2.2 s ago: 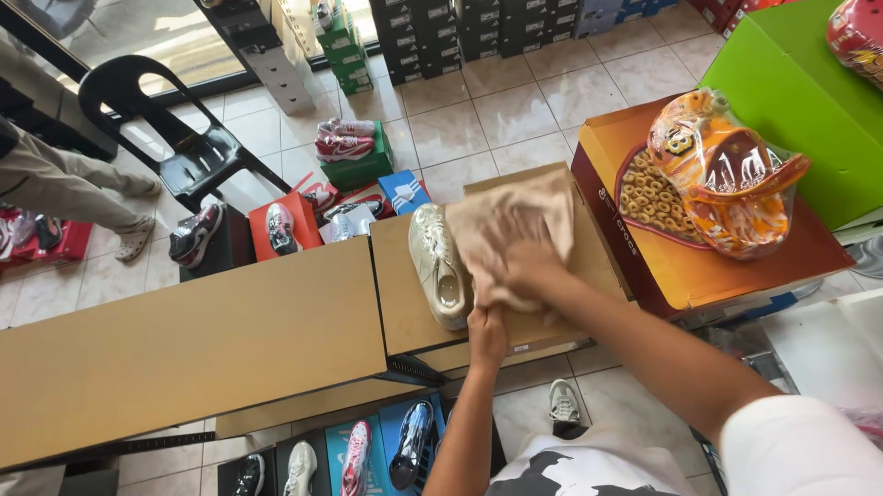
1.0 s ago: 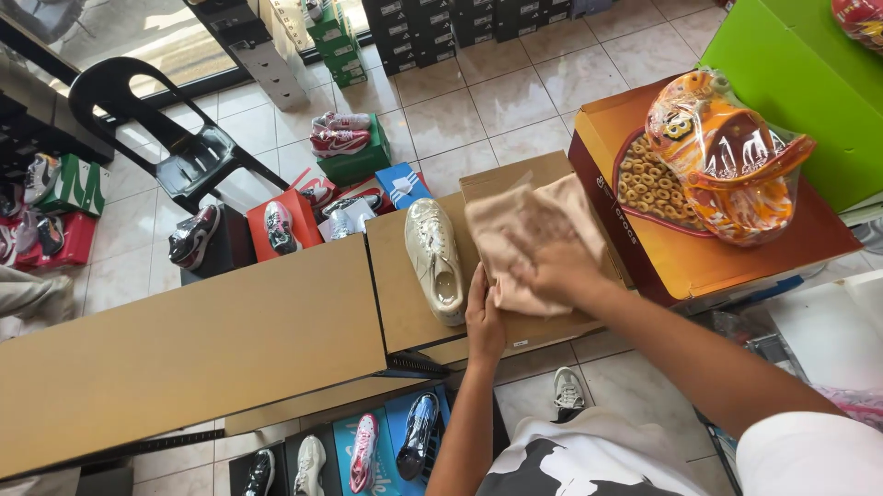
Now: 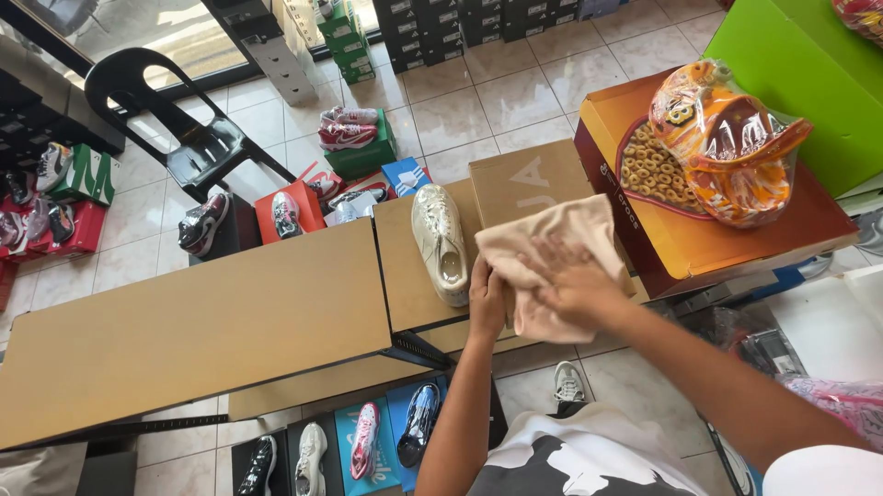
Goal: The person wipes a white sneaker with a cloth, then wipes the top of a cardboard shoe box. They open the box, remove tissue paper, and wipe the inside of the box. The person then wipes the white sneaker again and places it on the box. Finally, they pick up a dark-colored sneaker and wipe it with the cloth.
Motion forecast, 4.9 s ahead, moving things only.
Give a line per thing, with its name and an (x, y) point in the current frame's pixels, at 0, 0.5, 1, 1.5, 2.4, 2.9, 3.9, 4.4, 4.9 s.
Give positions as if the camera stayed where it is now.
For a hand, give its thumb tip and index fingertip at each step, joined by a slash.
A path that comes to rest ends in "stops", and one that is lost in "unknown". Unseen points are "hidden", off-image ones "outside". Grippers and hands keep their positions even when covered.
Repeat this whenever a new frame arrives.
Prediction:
peach cleaning cloth: (552, 259) (592, 275) (608, 273) (570, 197) (592, 230) (591, 206) (558, 320) (564, 325) (542, 332)
left hand: (497, 272)/(488, 246) (496, 273)/(485, 244) (546, 247)/(536, 217) (545, 245)/(536, 214) (547, 247)/(535, 218) (553, 246)/(542, 218) stops
right hand: (534, 286)/(521, 252) (570, 305)/(574, 265) (616, 245)/(605, 263) (570, 177)/(562, 183) (601, 221)/(583, 224) (597, 198)/(622, 231) (504, 334)/(535, 317) (537, 339)/(556, 326) (500, 348)/(533, 328)

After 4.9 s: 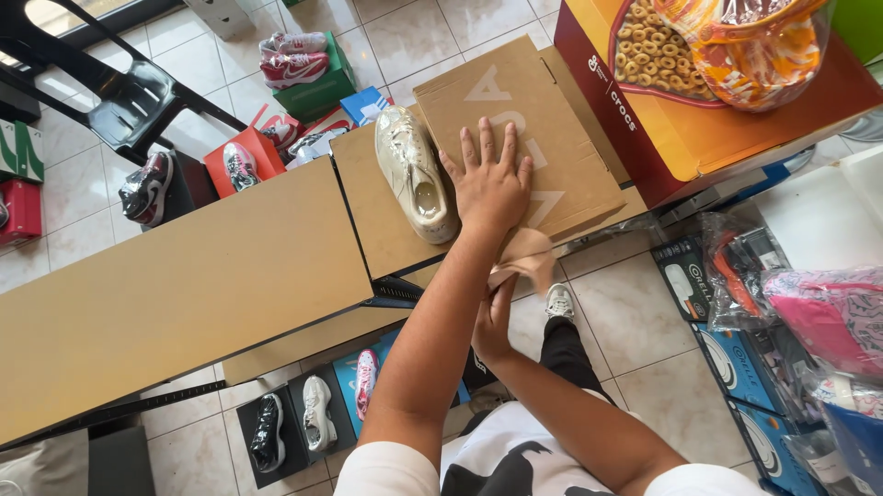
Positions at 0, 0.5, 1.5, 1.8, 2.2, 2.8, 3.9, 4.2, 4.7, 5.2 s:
peach cleaning cloth: (526, 259) (621, 271) (514, 166) (442, 153) (419, 145) (424, 135) (459, 228) (440, 176) (488, 277) (575, 258)
white sneaker: (415, 174) (415, 174) (396, 163) (378, 181) stops
left hand: (528, 159)/(510, 127) (531, 165)/(507, 129) (422, 197)/(402, 166) (438, 165)/(397, 124) (420, 134)/(415, 118) (430, 146)/(426, 118) (475, 252)/(472, 224) (461, 210)/(454, 189) (535, 252)/(495, 275) (632, 226)/(578, 237)
right hand: (485, 283)/(516, 257) (651, 295)/(639, 256) (534, 167)/(510, 129) (468, 153)/(449, 123) (514, 174)/(498, 130) (513, 175)/(498, 133) (512, 176)/(500, 132) (511, 179)/(498, 140) (515, 171)/(503, 133) (517, 172)/(507, 135)

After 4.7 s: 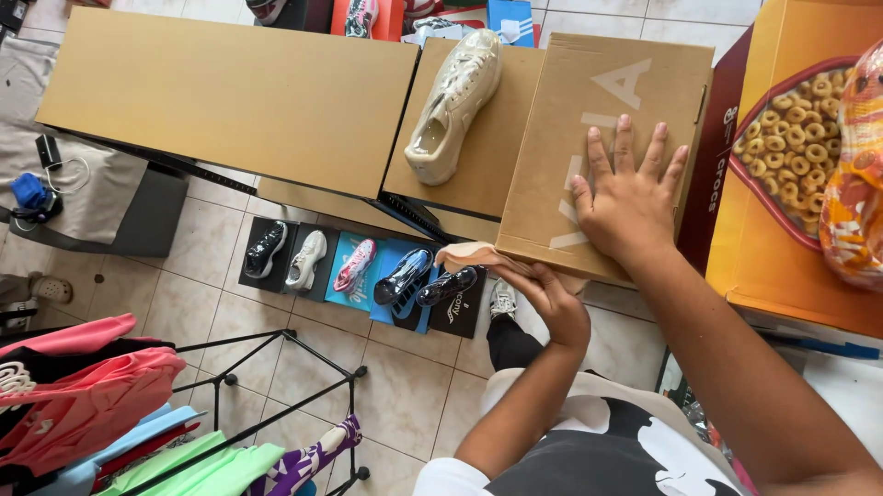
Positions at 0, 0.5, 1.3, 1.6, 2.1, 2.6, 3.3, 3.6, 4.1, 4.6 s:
peach cleaning cloth: (483, 258) (573, 293) (515, 135) (582, 5) (590, 13) outside (605, 58) (648, 81) (651, 81) (656, 136)
left hand: (538, 265)/(490, 260) (645, 302)/(590, 277) (525, 123)/(536, 118) (582, 7)/(586, 18) (688, 40)/(667, 56) outside (536, 172)/(529, 124) (538, 177)/(534, 125) (527, 166)/(522, 121) (526, 166)/(523, 123)
right hand: (573, 182)/(592, 137) (574, 184)/(594, 140) (578, 175)/(596, 132) (576, 171)/(595, 127) (583, 165)/(614, 112) (603, 158)/(663, 107) (564, 107)/(594, 52) (606, 130)/(623, 75) (614, 145)/(641, 78) (651, 186)/(676, 154)

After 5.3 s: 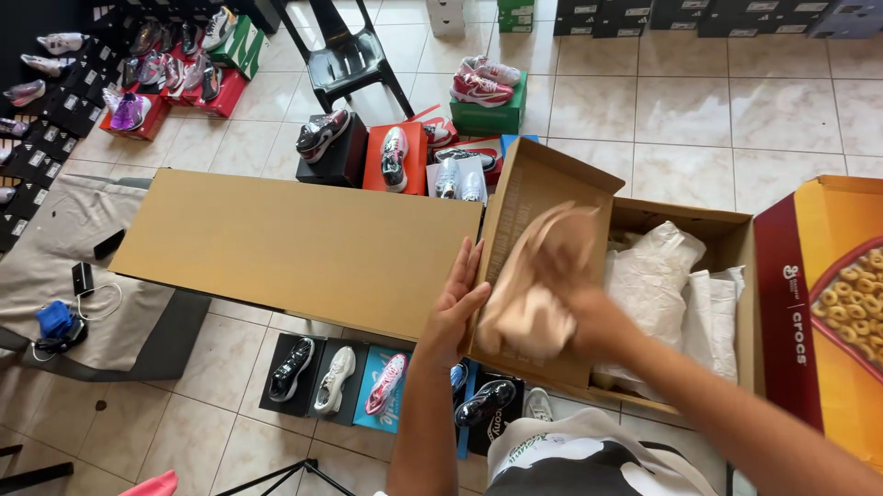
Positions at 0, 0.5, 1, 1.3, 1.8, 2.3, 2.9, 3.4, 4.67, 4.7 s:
peach cleaning cloth: (535, 287) (535, 214) (528, 215) (523, 258) (523, 219) (512, 211) (517, 245) (538, 230) (551, 344) (575, 355)
brown cardboard VEJA shoe box: (628, 289) (601, 291) (606, 291) (604, 292) (606, 295) (607, 304) (600, 310) (598, 298) (584, 290) (584, 286)
left hand: (485, 289)/(471, 238) (476, 307)/(468, 250) (476, 304)/(470, 250) (475, 280)/(460, 238) (476, 283)/(471, 248) (479, 290)/(473, 253) (476, 297)/(472, 260) (471, 288)/(465, 251) (485, 284)/(472, 238) (494, 285)/(483, 235)
right hand: (559, 307)/(538, 253) (530, 269)/(530, 230) (521, 269)/(527, 252) (525, 293)/(517, 264) (530, 254)/(518, 224) (507, 240)/(507, 212) (539, 283)/(517, 250) (532, 268)/(541, 242) (572, 377)/(563, 367) (591, 390)/(581, 378)

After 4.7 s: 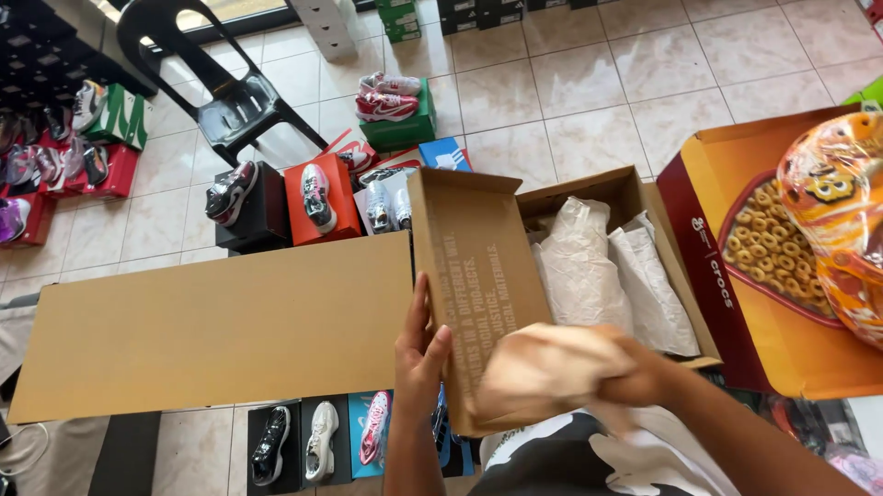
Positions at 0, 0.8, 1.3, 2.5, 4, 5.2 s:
peach cleaning cloth: (549, 372) (664, 426) (688, 310) (757, 284) (784, 287) (773, 288)
brown cardboard VEJA shoe box: (541, 292) (618, 275) (583, 328) stops
shoe wrapped in white tissue paper: (600, 278) (600, 278) (600, 278) (603, 266) (608, 260) (800, 195)
left hand: (451, 331)/(426, 279) (511, 326)/(501, 257) (494, 344)/(464, 311) (601, 285)/(560, 258) (597, 287)/(565, 235) (745, 300)/(734, 228)
right hand: (574, 403)/(561, 395) (702, 462)/(676, 407) (701, 327)/(688, 306) (776, 311)/(766, 286) (775, 335)/(781, 310) (775, 325)/(767, 295)

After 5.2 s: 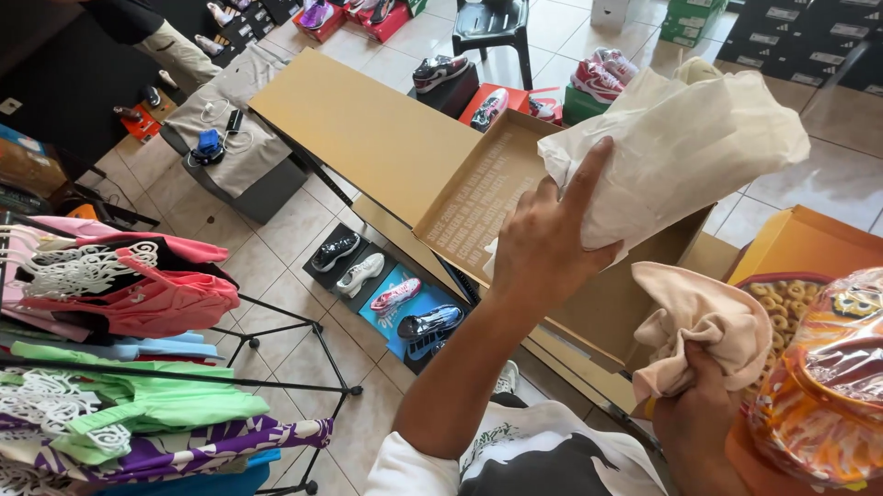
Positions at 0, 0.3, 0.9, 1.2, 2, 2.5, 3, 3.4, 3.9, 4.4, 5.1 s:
peach cleaning cloth: (701, 331) (670, 330) (607, 302) hidden hidden (490, 183) (480, 181) (506, 183) (486, 171) (601, 212) (629, 254)
brown cardboard VEJA shoe box: (579, 276) (579, 276) (579, 276) (579, 276) (579, 276) (579, 276) (579, 276) (579, 276) (579, 276) (579, 276) (537, 195)
shoe wrapped in white tissue paper: (669, 152) (669, 158) (602, 142) (485, 133) (512, 149) (489, 159) (476, 166) (488, 169) (477, 171) (488, 174) (488, 174)
left hand: (615, 247)/(606, 144) (606, 252)/(596, 145) (509, 242)/(480, 109) (380, 213)/(363, 83) (443, 122)/(435, 52) (496, 170)/(502, 106) (485, 156)/(491, 117) (451, 140)/(461, 118) (402, 111)/(431, 106) (529, 282)/(545, 251) (521, 254)/(512, 267)
right hand: (678, 360)/(692, 334) (670, 346)/(677, 313) (613, 284)/(615, 272) (555, 256)/(559, 253) (477, 194)/(476, 208) (455, 196)/(513, 155) (463, 203)/(485, 166) (484, 186)/(516, 154) (480, 198)/(491, 161) (580, 210)/(631, 191) (566, 261)/(586, 259)

